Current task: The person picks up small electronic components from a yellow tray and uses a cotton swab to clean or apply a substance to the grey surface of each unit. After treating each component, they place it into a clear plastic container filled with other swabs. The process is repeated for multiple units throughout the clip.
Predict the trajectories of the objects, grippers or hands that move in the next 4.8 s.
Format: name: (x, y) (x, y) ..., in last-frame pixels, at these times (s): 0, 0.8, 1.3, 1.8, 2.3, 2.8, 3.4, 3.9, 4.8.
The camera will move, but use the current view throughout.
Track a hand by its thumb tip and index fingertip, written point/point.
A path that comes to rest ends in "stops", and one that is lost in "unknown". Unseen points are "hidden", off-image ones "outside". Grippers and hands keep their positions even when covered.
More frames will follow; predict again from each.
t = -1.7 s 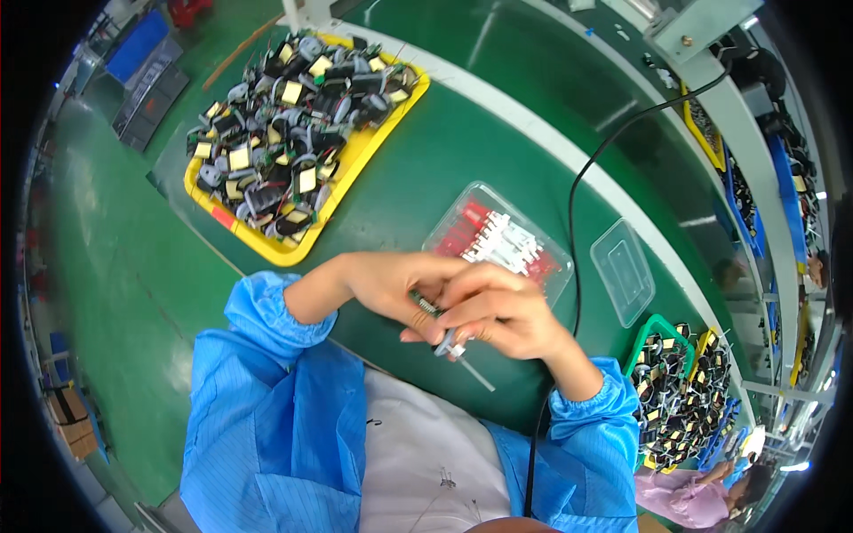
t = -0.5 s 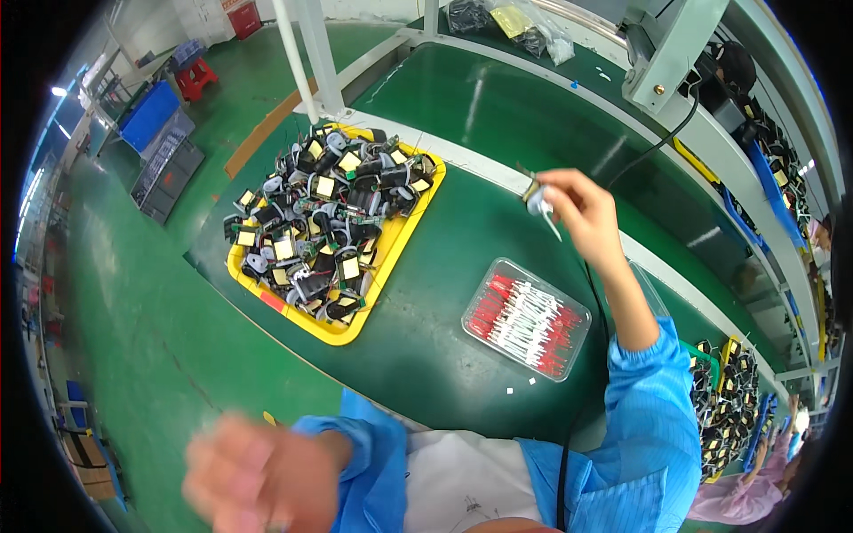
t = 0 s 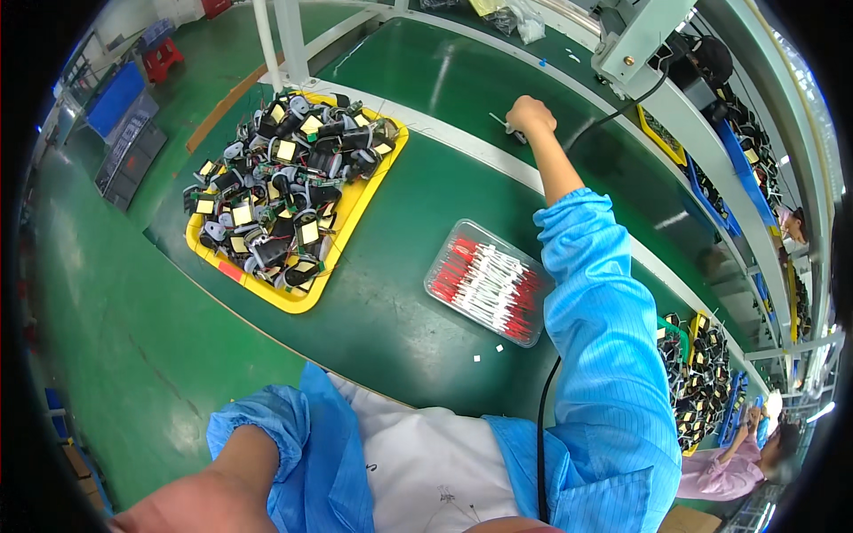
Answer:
black component with grey cap and white probe: (517, 131) (557, 142) stops
black component with grey cap: hidden hidden hidden (277, 233) (461, 218) (443, 242) (459, 285) (454, 269) (487, 282)
white probe with red wires: hidden hidden (504, 254) (538, 237) (554, 221) (550, 237) (520, 274) (562, 233) (557, 258)
right hand: (516, 119)/(519, 115) (490, 253)/(495, 251) (499, 256)/(505, 252) (531, 243)/(533, 231) (570, 229)/(554, 204) (562, 242)/(540, 222) (519, 279)/(506, 262) (556, 243)/(554, 227) (549, 268)/(550, 252)

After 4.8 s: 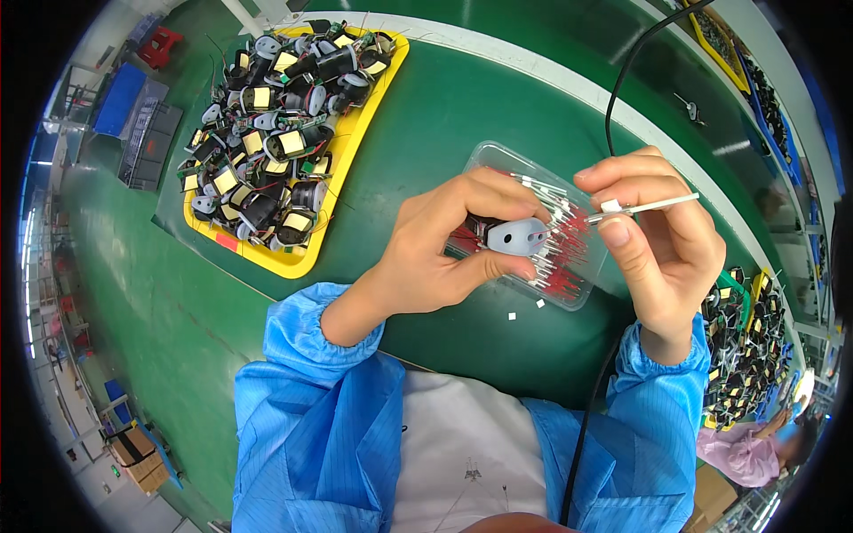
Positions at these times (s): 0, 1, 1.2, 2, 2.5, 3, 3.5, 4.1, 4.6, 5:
black component with grey cap: (512, 236) (507, 233) (506, 233) (504, 233) (502, 231) (501, 228) (502, 228) (507, 230) (499, 220) (498, 230)
white probe with red wires: (614, 209) (590, 261) (590, 263) (578, 283) (583, 264) (578, 264) (550, 230) (549, 237) (538, 222) (536, 228)
right hand: (602, 224)/(603, 197) (570, 264)/(590, 238) (568, 268)/(591, 243) (556, 284)/(575, 260) (567, 262)/(590, 237) (565, 259)/(586, 236) (542, 246)/(539, 215) (548, 247)/(550, 226) (526, 228)/(537, 210) (526, 234)/(539, 222)

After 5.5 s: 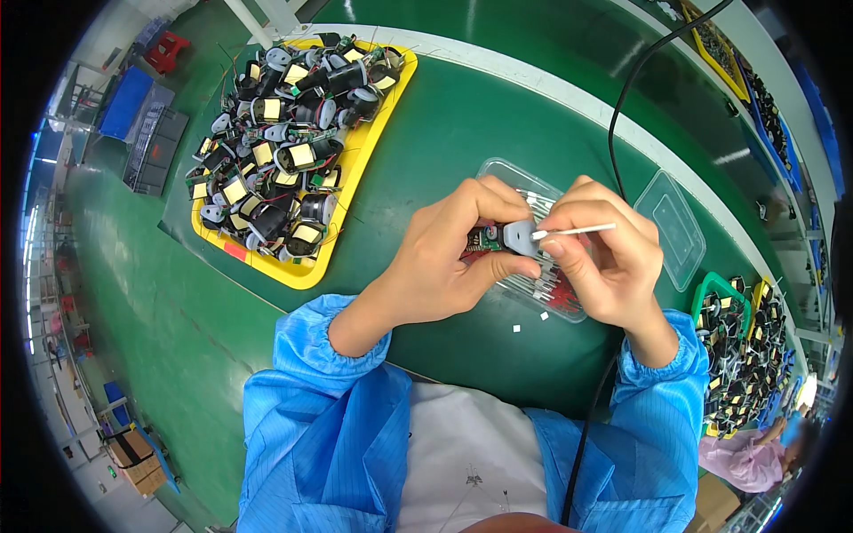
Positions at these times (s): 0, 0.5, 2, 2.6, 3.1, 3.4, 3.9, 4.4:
black component with grey cap: (513, 237) (513, 213) (675, 125) stops
black component with grey cap: hidden hidden (416, 140) (444, 157) (454, 166) (463, 174) (442, 160) (453, 170)
white probe with red wires: (545, 235) (545, 206) (690, 135) (690, 135) (690, 135) (690, 135) hidden hidden
white probe with red wires: hidden hidden hidden (525, 194) (583, 207) (553, 214) hidden hidden
left hand: (535, 278)/(517, 220) (544, 249)/(523, 194) (417, 142)/(397, 124) (435, 157)/(437, 128) (441, 170)/(459, 137) (458, 174)/(477, 156) (444, 167)/(464, 142) (431, 155)/(479, 147)
right hand: (540, 239)/(548, 225) (538, 223)/(543, 197) (541, 219)/(542, 204) (546, 226)/(535, 207) (587, 213)/(580, 196) (564, 224)/(554, 211) (514, 245)/(505, 230) (497, 245)/(493, 236)

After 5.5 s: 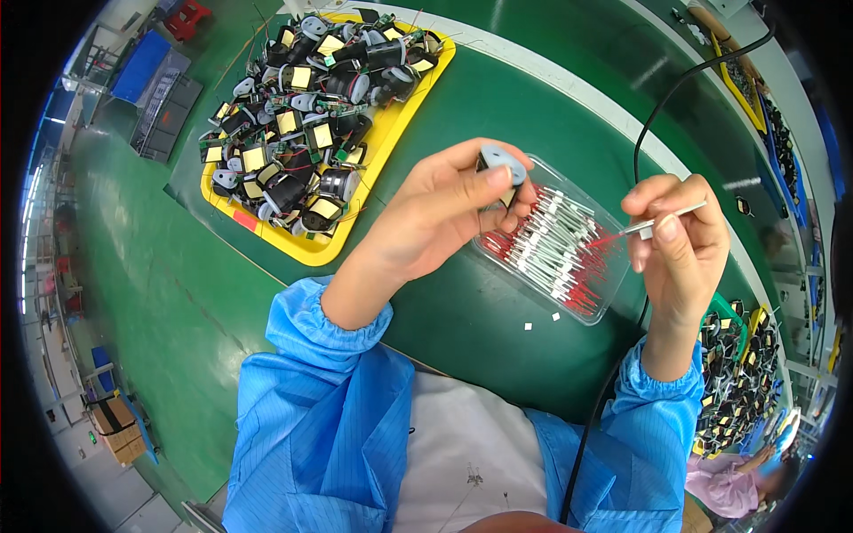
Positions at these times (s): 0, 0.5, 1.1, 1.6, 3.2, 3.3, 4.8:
black component with grey cap: (501, 171) (531, 216) (533, 233) (531, 228) (540, 240) (542, 247) (541, 226)
white probe with red wires: (648, 225) (644, 245) (640, 264) (617, 274) (577, 258) (576, 264) (577, 232)
left hand: (494, 169)/(530, 165) (545, 266)/(548, 190) (541, 284)/(549, 211) (542, 278)/(550, 204) (547, 278)/(540, 218) (545, 285)/(542, 225) (557, 266)/(540, 210)
right hand: (663, 220)/(657, 201) (669, 274)/(679, 245) (611, 287)/(649, 258) (583, 296)/(628, 274) (571, 263)/(582, 242) (569, 267)/(580, 247) (566, 244)/(573, 222)

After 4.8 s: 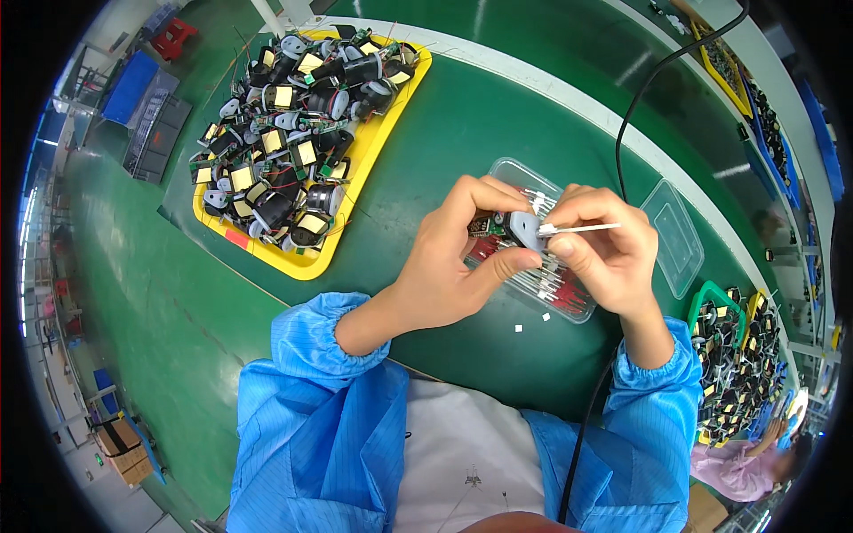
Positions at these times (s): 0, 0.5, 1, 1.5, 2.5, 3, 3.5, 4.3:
black component with grey cap: (518, 228) (515, 227) (683, 124) (659, 112) (743, 213) stops
black component with grey cap: hidden hidden hidden (296, 148) (455, 171) (484, 193) (499, 225) (498, 227)
white probe with red wires: (550, 231) (547, 228) (726, 141) (716, 142) (696, 146) (696, 146) (696, 146) hidden
white probe with red wires: hidden hidden hidden hidden (545, 212) (631, 205) (607, 242) (593, 242)
left hand: (539, 266)/(518, 212) (537, 260)/(516, 211) (402, 142)/(377, 117) (317, 145)/(279, 151) (487, 202)/(480, 153) (498, 230)/(503, 175) (510, 271)/(521, 201) (507, 273)/(521, 204)
right hand: (546, 244)/(552, 222) (538, 235)/(548, 217) (710, 142)/(707, 122) (670, 106)/(669, 119) (550, 219)/(555, 210) (629, 227)/(628, 196) (592, 253)/(606, 227) (579, 252)/(596, 228)

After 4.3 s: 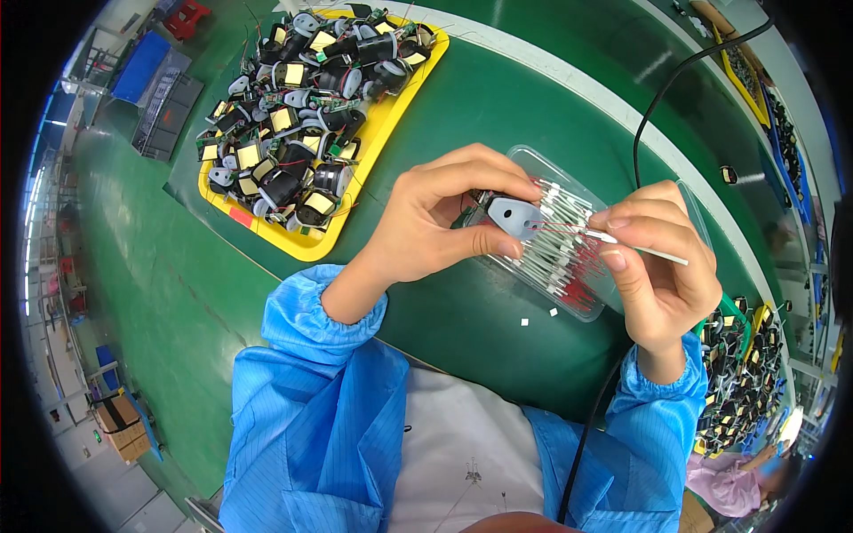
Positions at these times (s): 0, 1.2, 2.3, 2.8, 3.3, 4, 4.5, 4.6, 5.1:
black component with grey cap: (510, 216) (514, 215) (533, 224) (532, 237) (524, 203) (532, 198) (616, 163) (686, 124) (688, 131)
white probe with red wires: (609, 239) (591, 258) (563, 232) (562, 238) (557, 202) (564, 199) (660, 147) (721, 126) (723, 147)
left hand: (517, 264)/(536, 193) (520, 262)/(533, 192) (543, 252)/(545, 205) (549, 261)/(542, 213) (542, 230)/(537, 185) (526, 217)/(534, 161) (548, 214)/(532, 121) (470, 157)/(456, 105) (319, 204)/(309, 185)
right hand: (594, 248)/(614, 224) (566, 261)/(585, 238) (551, 234)/(569, 221) (547, 242)/(563, 231) (556, 224)/(568, 199) (538, 238)/(559, 189) (632, 167)/(643, 131) (706, 133)/(714, 115) (697, 126)/(696, 138)

